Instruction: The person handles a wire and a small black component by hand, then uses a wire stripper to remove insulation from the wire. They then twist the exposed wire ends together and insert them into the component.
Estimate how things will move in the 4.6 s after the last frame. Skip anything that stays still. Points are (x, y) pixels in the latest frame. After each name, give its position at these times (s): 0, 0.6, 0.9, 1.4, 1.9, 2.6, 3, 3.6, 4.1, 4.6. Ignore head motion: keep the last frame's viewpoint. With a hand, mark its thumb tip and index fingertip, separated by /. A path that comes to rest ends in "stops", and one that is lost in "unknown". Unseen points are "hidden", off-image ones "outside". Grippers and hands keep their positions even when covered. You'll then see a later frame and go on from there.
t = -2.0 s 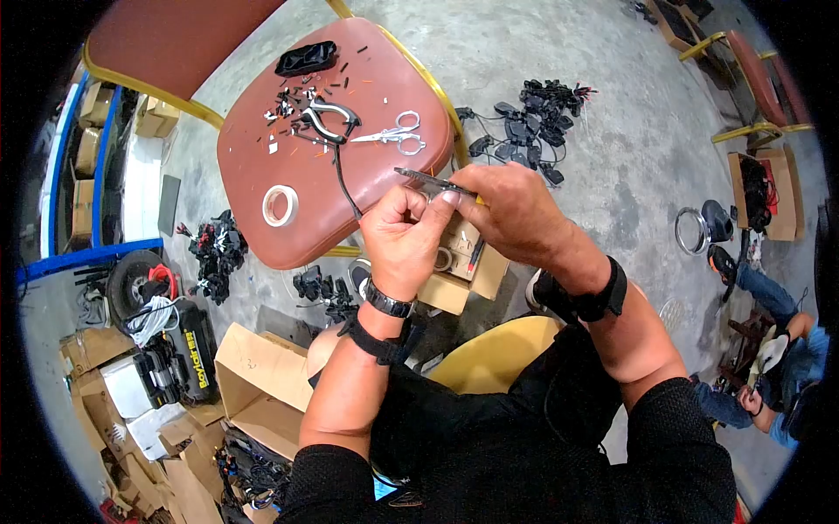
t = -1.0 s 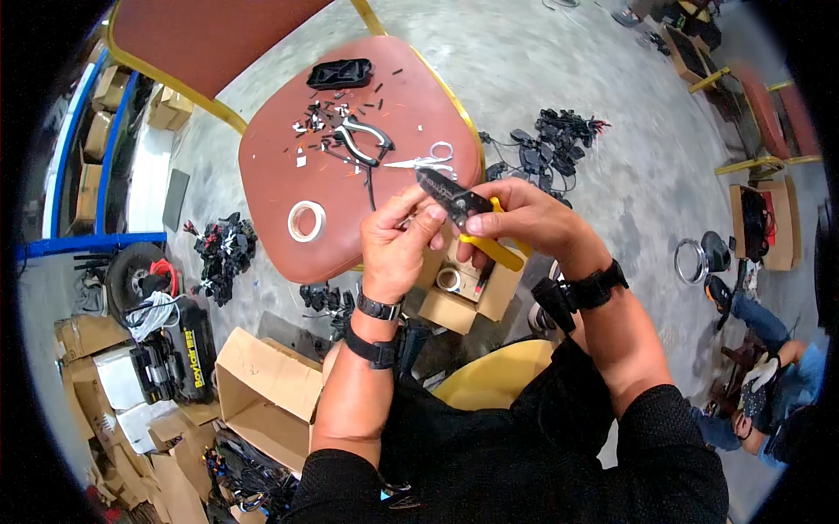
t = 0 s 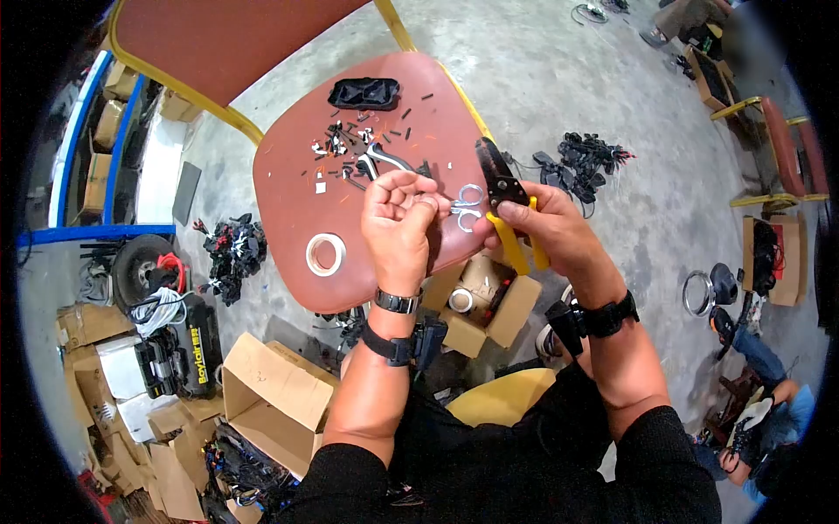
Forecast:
yellow-handled wire stripper: (507, 199) (493, 262) (489, 270) (489, 266) (481, 278) (478, 293) (472, 288) (485, 280) stops
small black component with wire: (426, 198) (444, 249) (445, 270) (454, 263) (440, 291) (443, 319) (441, 319) (441, 293) (433, 289) (433, 293)
left hand: (425, 192)/(413, 176) (446, 258)/(448, 245) (442, 276)/(442, 267) (458, 271)/(457, 264) (464, 275)/(466, 267) (463, 295)/(462, 293) (458, 296)/(456, 297) (466, 282)/(460, 273) (465, 283)/(463, 279) (467, 289)/(465, 284)
right hand: (502, 208)/(483, 202) (488, 282)/(479, 269) (488, 289)/(483, 270) (497, 283)/(486, 255) (501, 289)/(492, 256) (502, 293)/(482, 263) (497, 293)/(480, 262) (494, 297)/(481, 268) (492, 299)/(480, 273) (498, 304)/(486, 276)

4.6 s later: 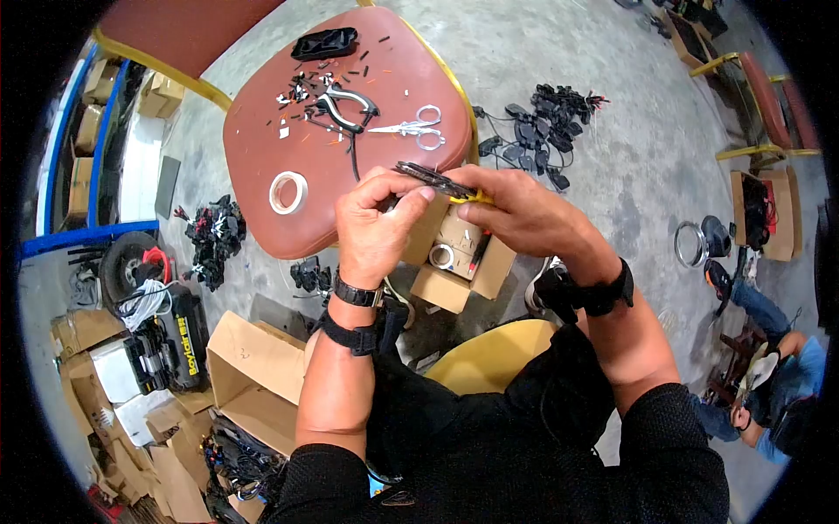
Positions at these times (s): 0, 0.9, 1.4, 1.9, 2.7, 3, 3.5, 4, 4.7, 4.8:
yellow-handled wire stripper: (452, 189) (450, 189) (447, 195) (446, 196) (455, 183) (461, 179) (474, 100) (404, 79) (401, 94) (401, 94)
small black component with wire: (389, 203) (391, 204) (389, 223) (389, 222) (417, 208) (415, 207) (407, 195) (374, 156) (408, 179) (422, 191)
left hand: (426, 197)/(423, 191) (425, 200)/(423, 194) (428, 196)/(417, 180) (430, 197)/(418, 184) (447, 195)/(446, 194) (446, 196)/(445, 192) (403, 174)/(419, 177) (366, 137)/(381, 128) (401, 169)/(399, 157) (408, 181)/(407, 167)
right hand: (463, 212)/(447, 184) (466, 211)/(444, 176) (476, 189)/(439, 150) (472, 196)/(437, 154) (468, 192)/(465, 173) (465, 194)/(463, 173) (470, 108)/(469, 106) (411, 85)/(395, 51) (403, 143)/(370, 105) (408, 158)/(374, 117)

